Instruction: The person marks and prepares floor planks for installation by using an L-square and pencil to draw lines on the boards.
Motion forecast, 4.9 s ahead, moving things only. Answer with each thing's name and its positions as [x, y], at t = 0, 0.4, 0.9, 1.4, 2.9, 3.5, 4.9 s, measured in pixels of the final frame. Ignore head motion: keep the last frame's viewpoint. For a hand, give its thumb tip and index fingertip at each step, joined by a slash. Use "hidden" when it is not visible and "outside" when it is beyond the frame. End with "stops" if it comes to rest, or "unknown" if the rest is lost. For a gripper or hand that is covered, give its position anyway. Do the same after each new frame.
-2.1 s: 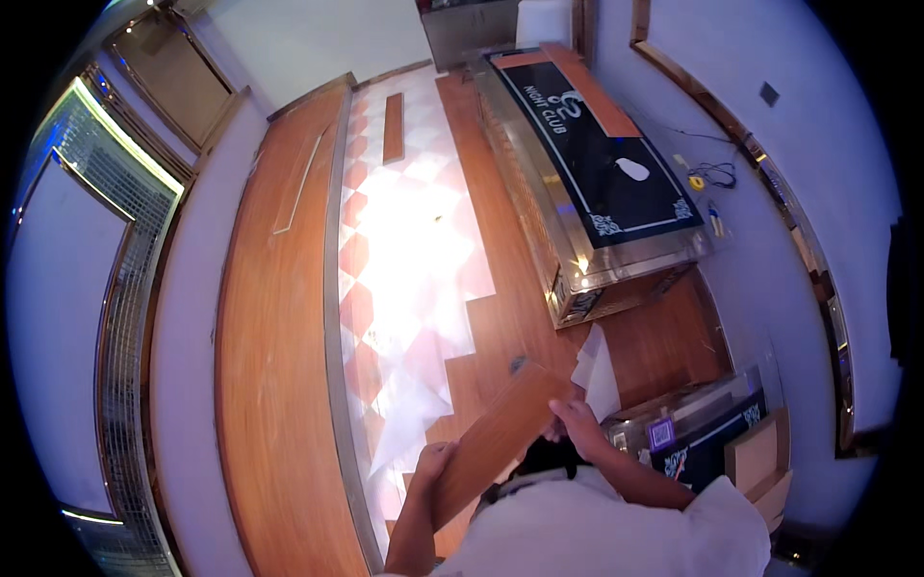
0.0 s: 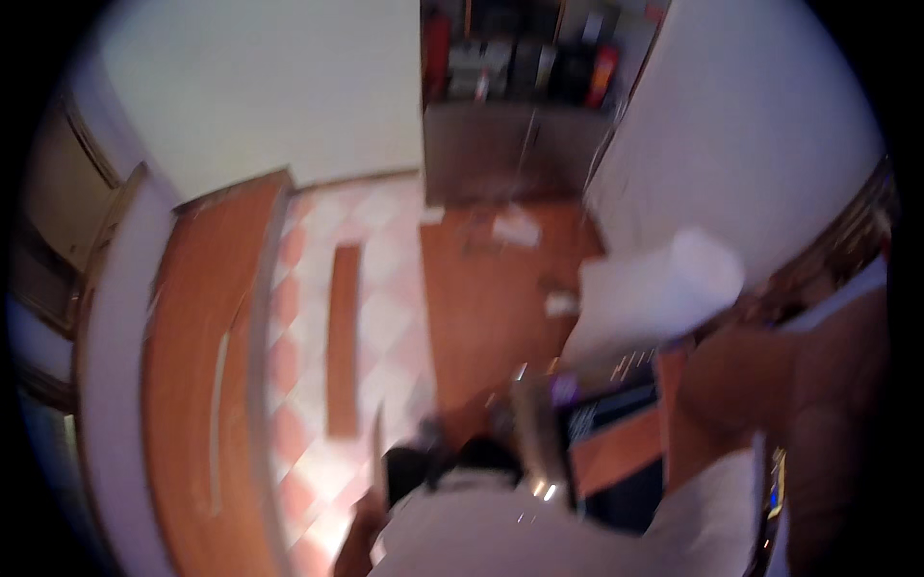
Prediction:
short wood-grain floor plank: [378, 454] [359, 380] [392, 352] [392, 259] [389, 237] [388, 234] [395, 272]
red pencil: hidden [664, 90] [531, 73] hidden [411, 249] [414, 250] [415, 269]
left hand: [382, 499]/[376, 492] [365, 397]/[366, 407] [377, 362]/[385, 383] [369, 265]/[371, 281] [377, 243]/[376, 250] [376, 239]/[376, 246] [381, 279]/[383, 284]

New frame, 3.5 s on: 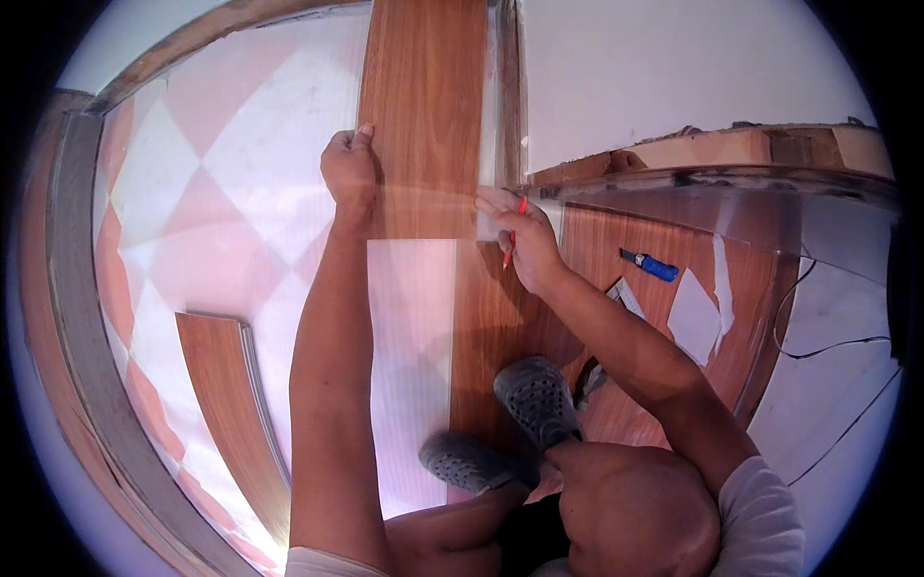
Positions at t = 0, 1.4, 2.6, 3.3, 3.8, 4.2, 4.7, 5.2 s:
short wood-grain floor plank: [424, 115] [426, 304] [492, 323] [493, 320] stops
red pencil: [515, 231] [496, 302] [544, 303] [542, 298] [548, 296] [551, 255] [518, 217] [516, 219]
left hand: [368, 124]/[365, 145] [368, 345]/[372, 367] [445, 363]/[433, 363] [447, 363]/[432, 367] [447, 358]/[433, 362] stops
right hand: [498, 217]/[483, 195] [472, 307]/[472, 305] [537, 303]/[543, 314] [534, 303]/[542, 304] [540, 300]/[549, 303] [563, 224]/[543, 248] [499, 210]/[504, 200] [501, 209]/[506, 201]

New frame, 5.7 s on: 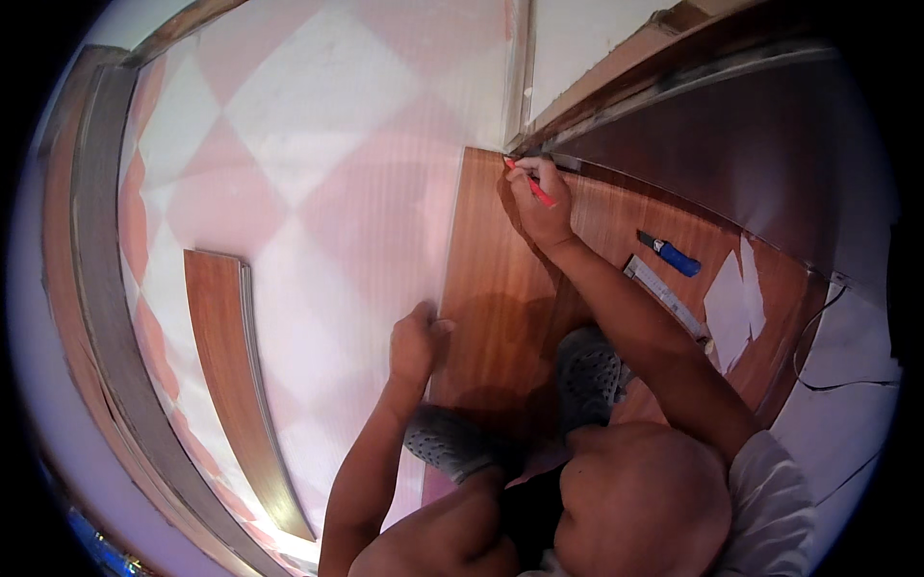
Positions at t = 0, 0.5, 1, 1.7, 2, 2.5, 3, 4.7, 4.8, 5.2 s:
short wood-grain floor plank: [497, 286] [509, 288] [503, 294] [501, 309] [501, 309] [501, 309] [507, 305] [492, 304] stops
red pencil: [530, 183] [623, 279] [683, 298] [533, 275] [499, 261] [510, 265] [569, 234] [534, 240] stops
metal L-square: [654, 284] [654, 284] [651, 268] [481, 235] [465, 226] [475, 218] [435, 240] [443, 243] stops
left hand: [450, 323]/[431, 320] [449, 318]/[432, 317] [448, 324]/[431, 322] [412, 281]/[401, 265] [440, 176]/[433, 140] [464, 169]/[454, 139] [455, 175]/[458, 162] [423, 195]/[445, 170] [424, 195]/[446, 169] [430, 192]/[448, 161]
right hand: [516, 171]/[519, 166] [604, 254]/[603, 236] [672, 302]/[677, 280] [504, 284]/[505, 264] [480, 263]/[481, 242] [486, 266]/[494, 237] [541, 233]/[547, 212] [517, 239]/[514, 221] stops

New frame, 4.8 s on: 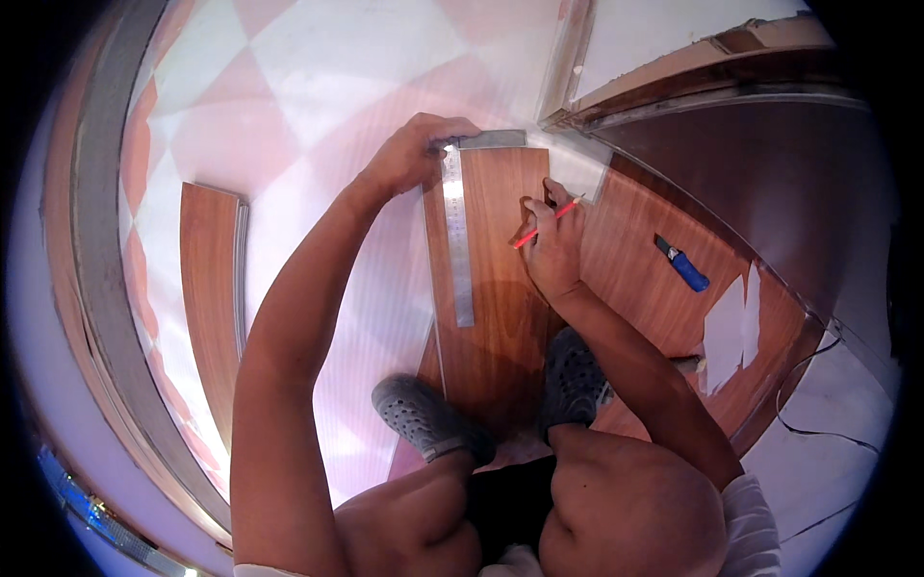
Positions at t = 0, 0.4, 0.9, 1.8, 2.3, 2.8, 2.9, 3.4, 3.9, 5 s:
red pencil: [547, 222] [550, 225] [550, 224] [551, 222] [550, 223] [558, 229] [536, 241] [486, 192] [491, 323] [539, 293]
metal L-square: [456, 209] [458, 208] [457, 210] [457, 211] [457, 211] [457, 218] [456, 217] [457, 220] [457, 218] [385, 235]
left hand: [444, 158]/[471, 135] [450, 155]/[475, 127] [456, 154]/[479, 127] [451, 175]/[483, 133] [450, 173]/[481, 132] [447, 203]/[483, 127] [447, 203]/[483, 124] [448, 200]/[485, 124] [449, 198]/[485, 125] [371, 167]/[382, 136]
right hand: [530, 220]/[532, 200] [532, 219]/[532, 199] [533, 220]/[533, 202] [530, 221]/[531, 203] [531, 222]/[532, 202] [526, 225]/[532, 209] [512, 235]/[514, 217] [472, 192]/[476, 172] [479, 307]/[481, 292] [522, 295]/[511, 283]

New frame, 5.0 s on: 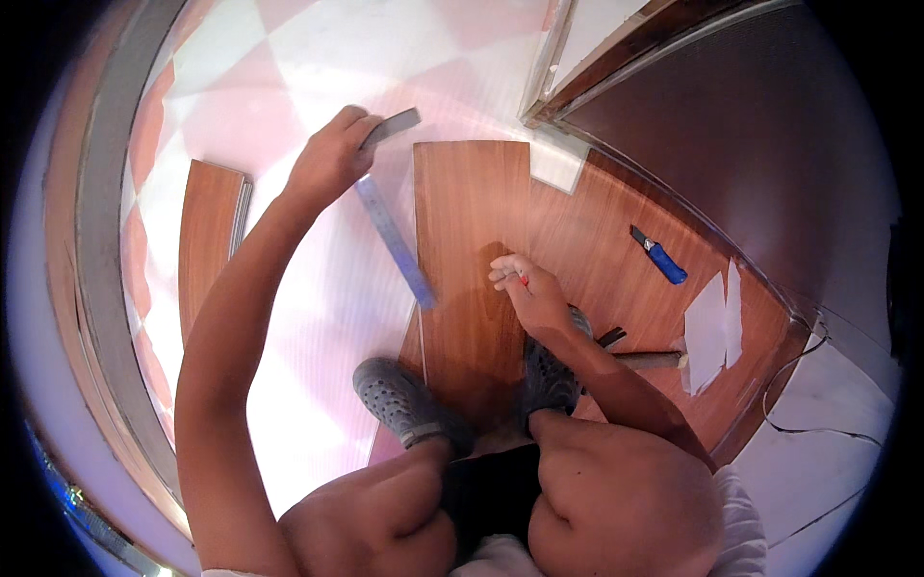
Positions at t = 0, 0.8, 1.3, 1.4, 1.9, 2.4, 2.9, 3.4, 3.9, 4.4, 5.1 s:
short wood-grain floor plank: [471, 281] [471, 281] [476, 273] [474, 270] [464, 260] [422, 259] [434, 268] [485, 294] [509, 289] [525, 268] [538, 262]
red pencil: [521, 278] [495, 314] [523, 290] [520, 291] [530, 298] [617, 362] [598, 318] [596, 299] [601, 276] [591, 250] [597, 243]
metal L-square: [380, 213] [468, 298] [499, 284] [496, 288] [501, 292] [601, 338] [582, 287] [586, 268] [593, 243] [577, 224] [582, 225]
left hand: [372, 150]/[383, 123] [410, 276]/[401, 266] [430, 297]/[410, 280] [433, 281]/[413, 267] [423, 259]/[417, 256] [371, 289]/[359, 258] [428, 328]/[415, 300] [327, 361]/[370, 327] [441, 391]/[438, 380] [483, 370]/[474, 372] [507, 364]/[498, 379]
right hand: [505, 280]/[495, 269] [492, 315]/[499, 303] [525, 300]/[526, 285] [519, 300]/[522, 285] [524, 311]/[529, 295] [607, 364]/[614, 348] [587, 322]/[592, 302] [592, 304]/[602, 290] [588, 274]/[596, 253] [588, 248]/[598, 233] [594, 244]/[604, 230]

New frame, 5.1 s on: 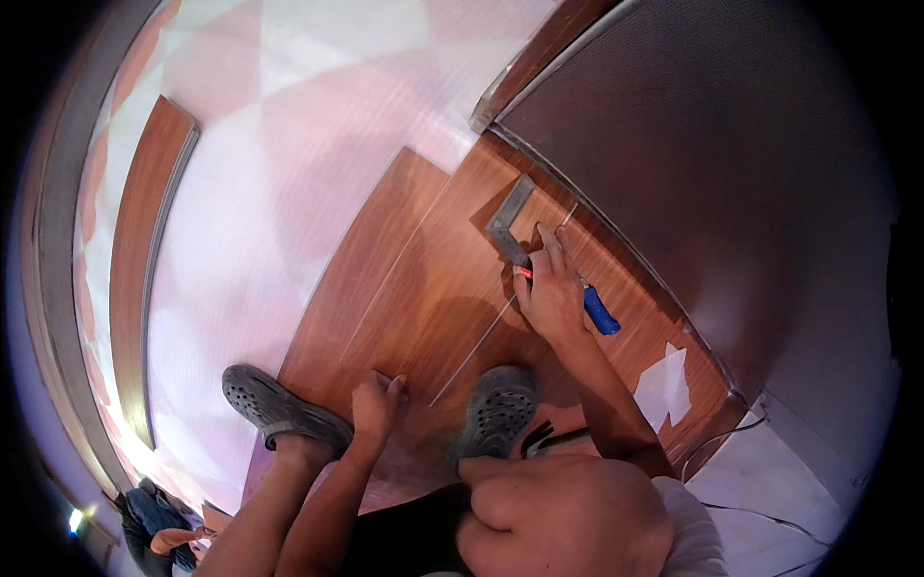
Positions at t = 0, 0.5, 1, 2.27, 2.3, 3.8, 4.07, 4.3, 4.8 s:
red pencil: [523, 271] [522, 275] [522, 276] [532, 238] [537, 241] [499, 189] [488, 190] [492, 188] [520, 212]
metal L-square: [511, 248] [508, 254] [504, 256] [461, 197] [463, 197] [462, 196] [458, 198] [461, 197] [469, 202]
left hand: [402, 376]/[391, 390] [401, 380]/[390, 392] [398, 375]/[390, 387] [416, 218]/[403, 202] [418, 218]/[405, 202] stops
right hand: [520, 271]/[534, 259] [517, 275]/[531, 268] [516, 276]/[532, 268] [515, 231]/[521, 223] [522, 233]/[527, 227] [490, 181]/[486, 184] [476, 187]/[474, 180] [479, 185]/[478, 180] [512, 210]/[511, 205]

